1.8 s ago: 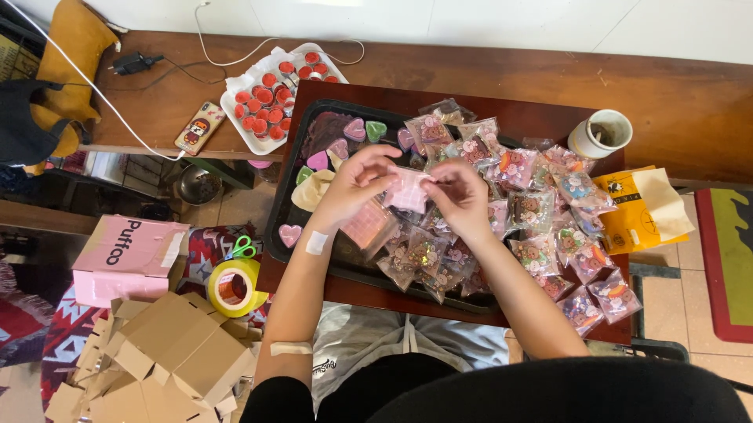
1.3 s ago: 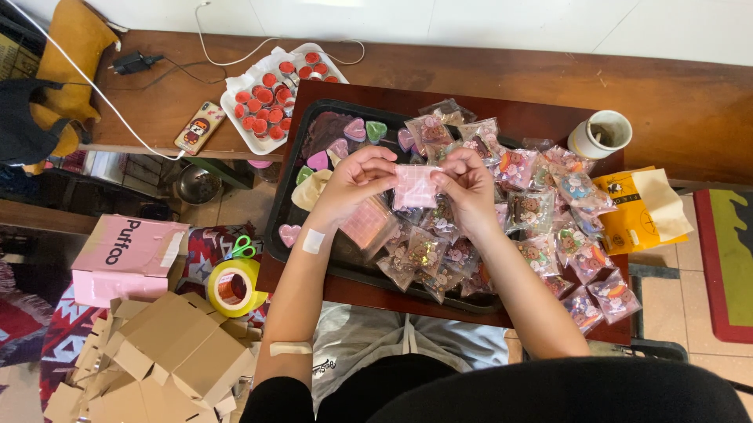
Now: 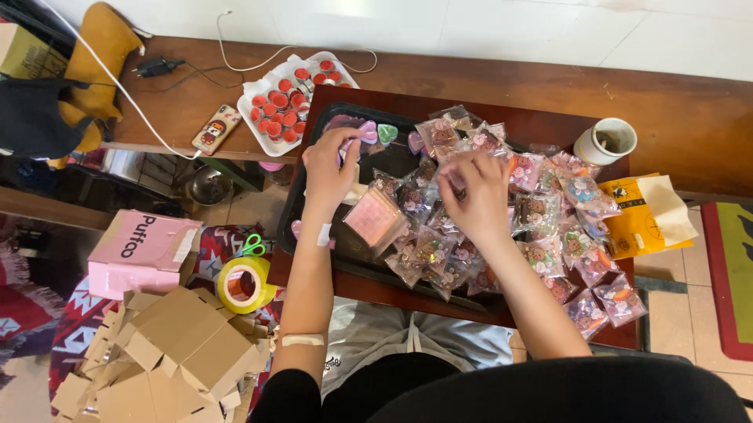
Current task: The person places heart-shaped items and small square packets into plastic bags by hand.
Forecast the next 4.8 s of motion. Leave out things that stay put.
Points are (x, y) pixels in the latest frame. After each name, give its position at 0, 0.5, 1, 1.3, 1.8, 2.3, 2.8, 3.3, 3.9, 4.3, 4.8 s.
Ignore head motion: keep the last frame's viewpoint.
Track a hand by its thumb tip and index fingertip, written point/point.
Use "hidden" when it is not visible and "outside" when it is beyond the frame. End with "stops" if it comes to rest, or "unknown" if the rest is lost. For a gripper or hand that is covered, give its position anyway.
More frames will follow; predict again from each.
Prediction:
stack of empty plastic bags: (375, 220) (369, 217) (377, 205) (378, 201) (386, 195) (392, 202) (406, 204) stops
cream tissue: (354, 188) (346, 185) (332, 170) (332, 170) (332, 170) (332, 170) (343, 161) (418, 163) (403, 167) stops
bright pink heart candle: hidden (321, 238) (321, 238) (322, 238) (343, 214) (404, 182) (414, 180) (425, 174) (404, 194) (414, 186) (411, 188)
left hand: (358, 142)/(357, 136) (342, 189)/(343, 162) (336, 239)/(326, 197) (329, 241)/(326, 194) (344, 221)/(346, 185) (401, 195)/(394, 148) (324, 167)/(329, 152) (398, 181)/(407, 159) (407, 170)/(411, 167) (403, 169)/(410, 155) (402, 171)/(399, 153)
right hand: (443, 179)/(446, 173) (384, 233)/(378, 204) (395, 224)/(391, 193) (397, 218)/(394, 191) (400, 208)/(402, 182) (399, 202)/(405, 167) (407, 193)/(412, 160) (413, 191)/(428, 161) (400, 208)/(405, 176) (405, 202)/(411, 171) (405, 204)/(412, 169)

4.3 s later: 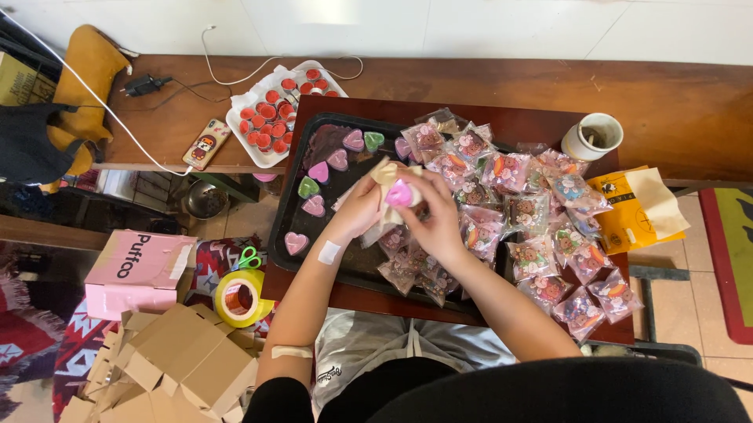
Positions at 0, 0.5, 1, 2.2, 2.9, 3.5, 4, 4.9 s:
stack of empty plastic bags: (373, 231) (373, 231) (373, 231) (373, 231) (358, 226) (357, 229) (356, 217) (358, 224)
cream tissue: (389, 180) (387, 176) (403, 191) (342, 170) (306, 177) stops
bright pink heart candle: (400, 195) (397, 197) (425, 180) (403, 194) (386, 220) (386, 217) (379, 229) (402, 200)
pink patterned plastic bag: hidden hidden hidden hidden hidden hidden (352, 208) (355, 161)
left hand: (391, 177)/(397, 162) (390, 179)/(385, 161) (412, 194)/(409, 166) (340, 167)/(342, 154) (350, 158)/(351, 148) (353, 204)/(353, 188) (353, 190)/(355, 185) (344, 154)/(328, 126)
right hand: (393, 211)/(397, 180) (393, 213)/(397, 177) (413, 193)/(423, 155) (390, 205)/(398, 179) (380, 230)/(377, 206) (383, 235)/(378, 207) (372, 246)/(376, 222) (390, 214)/(395, 186)

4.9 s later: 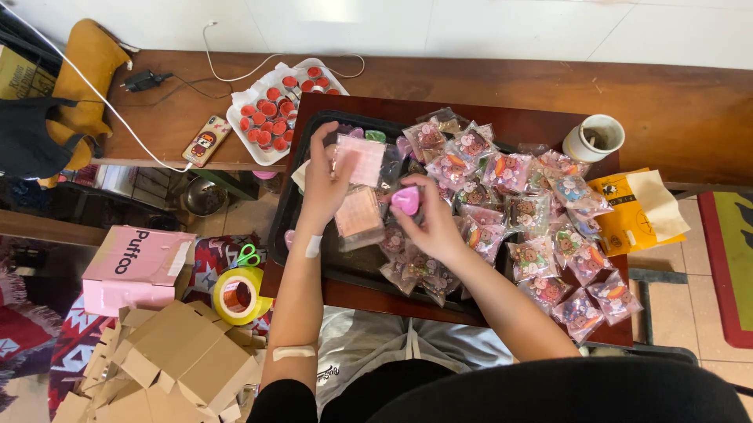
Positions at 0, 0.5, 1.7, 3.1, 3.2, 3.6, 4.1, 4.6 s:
bright pink heart candle: (406, 200) (400, 201) (410, 185) (402, 185) hidden hidden hidden hidden
pink patterned plastic bag: (359, 160) (374, 168) (375, 172) (382, 181) (382, 183) (377, 175) (389, 184) (394, 189)
left hand: (349, 152)/(333, 124) (375, 170)/(374, 164) (381, 177)/(377, 166) (396, 197)/(394, 171) (394, 196)/(395, 170) (385, 187)/(385, 163) (388, 186)/(389, 164) (388, 181)/(389, 173)
right hand: (393, 213)/(399, 185) (396, 212)/(396, 176) (403, 200)/(416, 175) (410, 197)/(412, 175) (406, 199)/(404, 179) (406, 197)/(420, 182) (414, 193)/(415, 186) (412, 193)/(419, 183)

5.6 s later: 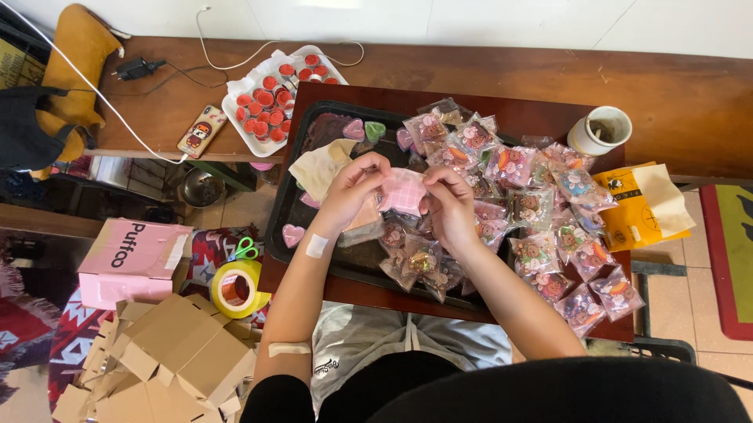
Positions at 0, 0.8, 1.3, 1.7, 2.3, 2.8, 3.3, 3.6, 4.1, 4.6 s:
cream tissue: (319, 167) (319, 167) (319, 167) (337, 164) (325, 169) (300, 138) (346, 160) (397, 175) (399, 190) (398, 195)
pink patterned plastic bag: (402, 190) (405, 185) (409, 183) (418, 183) hidden hidden hidden hidden hidden hidden
blue and purple heart candle: hidden hidden hidden hidden hidden (338, 157) (380, 192) (407, 189) (404, 197) hidden
left hand: (383, 175)/(385, 176) (388, 180)/(384, 144) (384, 178)/(374, 134) (337, 157)/(322, 129) (310, 151)/(313, 141) (280, 143)/(265, 121) (333, 151)/(323, 144) (372, 180)/(388, 179) (392, 189)/(393, 188) (400, 203)/(402, 183)
right hand: (429, 182)/(430, 182) (424, 178)/(430, 162) (427, 177)/(437, 162) (424, 207)/(419, 204) (387, 229)/(387, 216) (348, 173)/(337, 146) (374, 206)/(367, 180) (399, 205)/(408, 175) (393, 215)/(403, 184) (396, 213)/(407, 180)

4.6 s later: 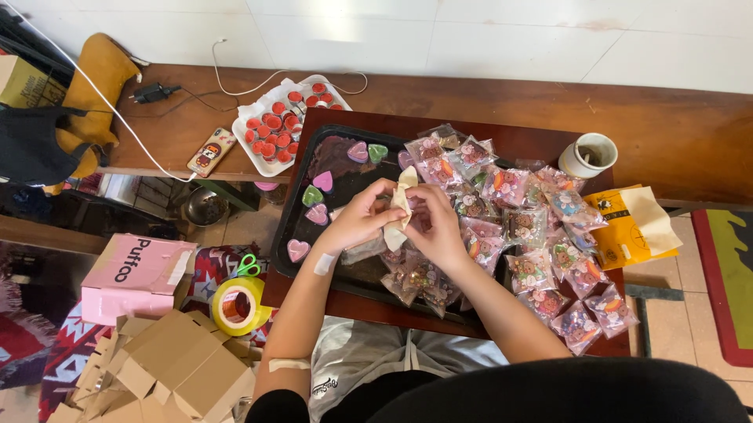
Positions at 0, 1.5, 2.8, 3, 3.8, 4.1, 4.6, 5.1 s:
stack of empty plastic bags: (364, 246) (357, 228) (368, 221) (369, 219) (378, 226) (376, 224) (377, 223) (362, 233)
cream tissue: (400, 206) (354, 202) (320, 177) (320, 177) (339, 177) (309, 166) (319, 166) (339, 161)
blue and purple heart candle: hidden (384, 231) (395, 236) (393, 235) (388, 241) (389, 239) (392, 234) (373, 149)
left hand: (401, 214)/(403, 196) (364, 213)/(363, 198) (366, 208)/(380, 201) (363, 203)/(375, 197) (318, 155)/(324, 160) (341, 172)/(340, 171) (352, 178)/(350, 180) (364, 190)/(362, 190)
right hand: (398, 224)/(409, 192) (378, 253)/(381, 220) (393, 240)/(389, 220) (392, 241)/(393, 229) (383, 247)/(389, 231) (381, 250)/(388, 232) (385, 248)/(386, 234) (372, 125)/(378, 136)

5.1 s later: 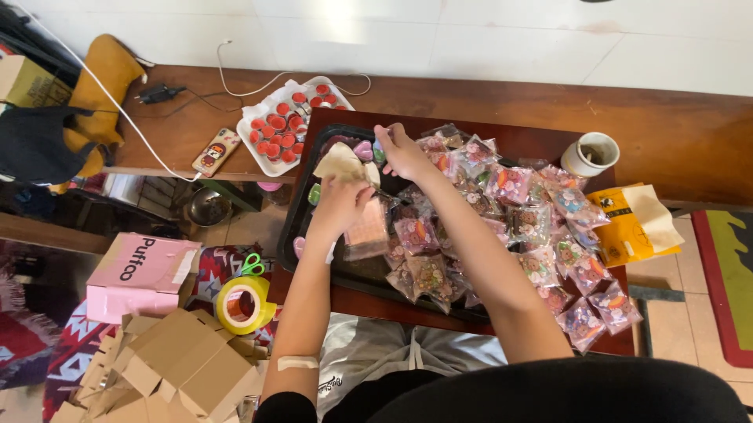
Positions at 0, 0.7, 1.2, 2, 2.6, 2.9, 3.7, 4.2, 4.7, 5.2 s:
blue and purple heart candle: (379, 149) (373, 173) (399, 193) (413, 194) (415, 198) (416, 199) hidden hidden hidden hidden
peach patterned plastic bag: hidden hidden (337, 164) (374, 185) (388, 191) (391, 194) (391, 191) (407, 201) (414, 206) (420, 208)
left hand: (370, 190)/(368, 190) (375, 193)/(376, 191) (328, 154)/(335, 150) (382, 182)/(374, 173) (395, 193)/(389, 180) (401, 200)/(401, 184) (405, 200)/(406, 186) (406, 201)/(404, 189) (401, 197)/(404, 190) (400, 194)/(406, 189)
right hand: (378, 126)/(384, 136) (366, 143)/(377, 157) (393, 206)/(395, 185) (418, 206)/(427, 188) (427, 195)/(432, 189) (427, 197)/(431, 187) (413, 209)/(415, 190) (422, 201)/(427, 192) (429, 199)/(430, 192) (439, 196)/(441, 195)

